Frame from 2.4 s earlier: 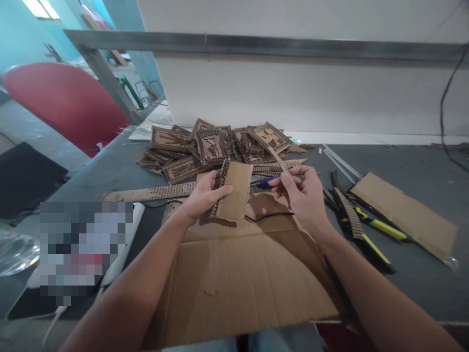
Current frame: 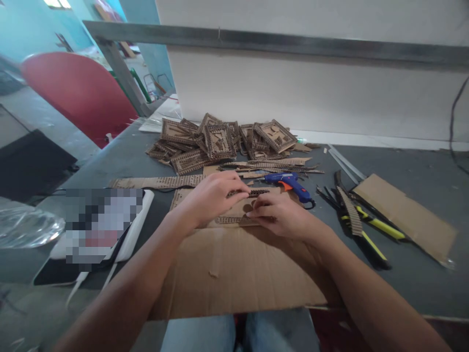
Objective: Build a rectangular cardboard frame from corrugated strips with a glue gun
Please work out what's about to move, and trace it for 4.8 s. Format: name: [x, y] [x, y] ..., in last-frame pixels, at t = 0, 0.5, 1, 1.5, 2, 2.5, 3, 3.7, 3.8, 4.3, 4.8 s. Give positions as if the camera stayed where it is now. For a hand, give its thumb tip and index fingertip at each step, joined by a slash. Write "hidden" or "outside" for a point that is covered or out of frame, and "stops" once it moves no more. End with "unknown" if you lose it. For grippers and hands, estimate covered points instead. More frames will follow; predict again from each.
narrow corrugated cardboard strip: [248, 194] [243, 221] stops
left hand: [246, 195]/[250, 197] [228, 219]/[231, 219] [227, 218]/[228, 221] [224, 220]/[226, 222] [223, 219]/[225, 220] [220, 220]/[219, 225] stops
right hand: [254, 217]/[249, 221] [265, 214]/[264, 218] [266, 216]/[270, 221] [266, 216]/[270, 221] [270, 214]/[276, 221] [270, 216]/[274, 222] [271, 216]/[275, 222] [271, 215]/[274, 221] [271, 216]/[274, 222] [270, 216]/[274, 221] [260, 215]/[266, 215]

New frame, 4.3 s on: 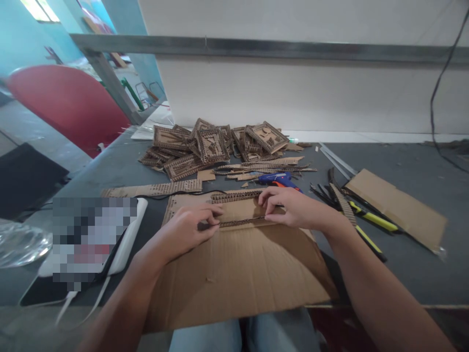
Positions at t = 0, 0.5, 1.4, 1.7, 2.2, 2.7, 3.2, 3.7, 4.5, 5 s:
wider tapered corrugated cardboard strip: [344, 206] [344, 206] [344, 206] [344, 206] [341, 199] [272, 224] [214, 209] [205, 189] [226, 192] [234, 216]
yellow and black snips: [356, 220] [356, 220] [356, 220] [356, 220] [356, 220] [356, 220] [356, 220] [351, 212] [354, 218] [363, 230]
left hand: [215, 225]/[212, 230] [215, 225]/[213, 229] [214, 226]/[212, 231] [216, 224]/[219, 224] [215, 215]/[218, 215] [248, 250]/[253, 242] [229, 213]/[237, 223] [208, 184]/[220, 183] [230, 208]/[225, 204] [221, 212]/[223, 221]
right hand: [266, 217]/[270, 222] [256, 216]/[261, 217] [255, 218]/[261, 216] [258, 208]/[263, 207] [338, 205]/[349, 207] [277, 252]/[282, 245] [304, 199]/[299, 198] [349, 216]/[354, 212] [353, 228]/[361, 218] [367, 240]/[365, 237]

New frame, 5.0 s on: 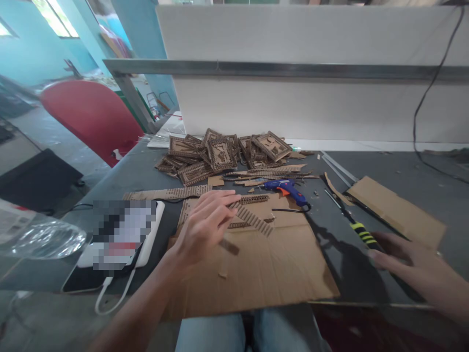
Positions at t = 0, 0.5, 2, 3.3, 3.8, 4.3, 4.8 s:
yellow and black snips: [362, 233] [314, 271] [286, 291] [293, 300] stops
left hand: [234, 214]/[237, 221] [230, 212]/[230, 222] [250, 226]/[257, 220] [265, 240]/[267, 232] [262, 244]/[267, 235] [265, 250]/[269, 240] [267, 249]/[270, 242]
right hand: [366, 243]/[365, 240] [336, 302]/[303, 263] [316, 338]/[284, 284] [297, 349]/[276, 286] [298, 347]/[279, 287] [292, 332]/[281, 289] [291, 322]/[285, 294]

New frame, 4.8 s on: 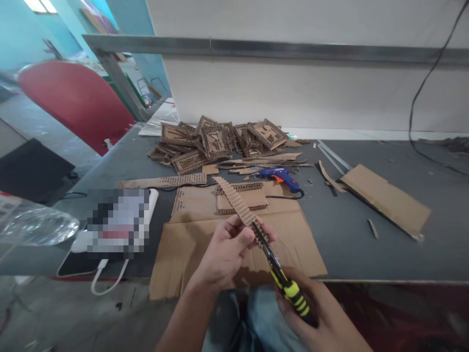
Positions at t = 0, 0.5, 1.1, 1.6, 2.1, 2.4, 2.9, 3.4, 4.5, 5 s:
wider tapered corrugated cardboard strip: [238, 204] [244, 207] [245, 213] [246, 218] [250, 221] [247, 222] [249, 219] [250, 222] [253, 236] [257, 247]
yellow and black snips: [283, 280] [286, 285] [283, 285] [287, 291] [288, 291] [285, 289] [276, 275] [277, 273] [280, 274] [279, 278]
left hand: [256, 230]/[260, 224] [264, 239]/[270, 233] [255, 232]/[261, 226] [258, 237]/[264, 231] [259, 245]/[266, 230] [253, 234]/[261, 225] [253, 225]/[261, 222] [251, 223]/[259, 213] [245, 221]/[254, 212] [252, 225]/[259, 219]
right hand: [278, 298]/[275, 274] [277, 305]/[274, 275] [279, 310]/[272, 274] [279, 310]/[271, 281] [278, 313]/[274, 281] [274, 313]/[271, 277] [262, 291]/[260, 272] [265, 287]/[261, 270] [266, 294]/[258, 275] [266, 295]/[260, 270]

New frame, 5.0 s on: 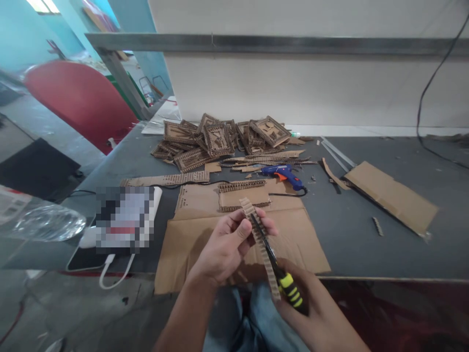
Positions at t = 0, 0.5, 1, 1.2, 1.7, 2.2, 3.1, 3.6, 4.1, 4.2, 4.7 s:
small rectangular cardboard panel: [244, 195] [244, 195] [244, 195] [244, 195] [244, 195] [244, 195] [244, 195] [243, 191] [242, 180] [242, 175] [238, 176]
narrow corrugated cardboard strip: [239, 207] [239, 207] [239, 207] [239, 207] [239, 207] [239, 207] [239, 207] [243, 199] [242, 185] [243, 181] [242, 182]
wider tapered corrugated cardboard strip: [260, 242] [267, 247] [272, 218] [268, 207] [255, 200] [253, 201] [225, 162] hidden hidden hidden hidden
yellow and black snips: [281, 274] [286, 269] [287, 229] [279, 212] [264, 199] [261, 201] [294, 171] [311, 177] [317, 178] stops
blue hot glue gun: [283, 173] [283, 173] [283, 173] [283, 173] [283, 173] [283, 173] [283, 173] [283, 173] [282, 171] [282, 169] [294, 154]
left hand: [255, 221]/[262, 215] [262, 221]/[269, 216] [264, 186]/[265, 179] [258, 175]/[260, 170] [247, 174]/[249, 169] [243, 172]/[246, 166] [211, 156]/[205, 156] [244, 186]/[243, 184] [239, 178]/[239, 174] [237, 174]/[236, 169] [237, 171]/[231, 168]
right hand: [268, 290]/[263, 266] [268, 281]/[262, 258] [267, 246]/[258, 234] [262, 231]/[256, 226] [249, 222]/[250, 221] [248, 221]/[251, 225] [294, 195]/[298, 188] [310, 180]/[320, 176] [280, 178]/[288, 178] [283, 177]/[290, 176] [288, 164]/[297, 164]

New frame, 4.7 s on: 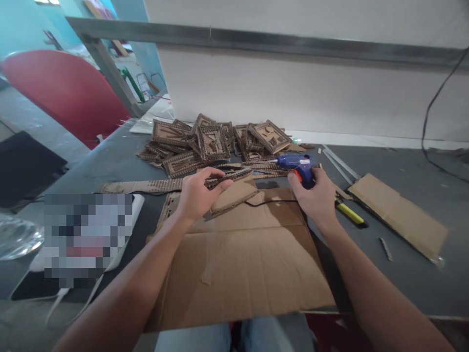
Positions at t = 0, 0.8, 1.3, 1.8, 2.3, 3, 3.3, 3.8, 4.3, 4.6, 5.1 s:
small rectangular cardboard panel: [232, 193] [233, 187] [234, 184] [235, 184] [234, 186] [235, 187] [235, 186] [234, 182] [233, 194] [241, 222] [239, 233]
narrow corrugated cardboard strip: [234, 203] hidden hidden hidden [235, 201] [235, 202] [237, 198] [235, 196] [236, 205] [239, 236] [235, 248]
blue hot glue gun: [298, 165] [256, 188] [250, 191] [252, 188] [263, 184] [278, 176] [283, 174] [293, 168] [285, 176] [271, 203] hidden
left hand: [231, 181]/[225, 177] [233, 182]/[237, 176] [233, 183]/[237, 178] [232, 183]/[237, 178] [232, 183]/[236, 177] [232, 182]/[235, 176] [230, 180]/[233, 175] [224, 174]/[227, 170] [229, 176]/[222, 174] [242, 196]/[237, 190] [237, 188]/[238, 189]
right hand: [289, 175]/[299, 174] [260, 196]/[265, 186] [260, 196]/[258, 185] [263, 194]/[261, 185] [275, 191]/[271, 182] [289, 186]/[284, 174] [293, 184]/[288, 172] [297, 179]/[297, 168] [277, 186]/[283, 188] [268, 210]/[269, 207] unknown

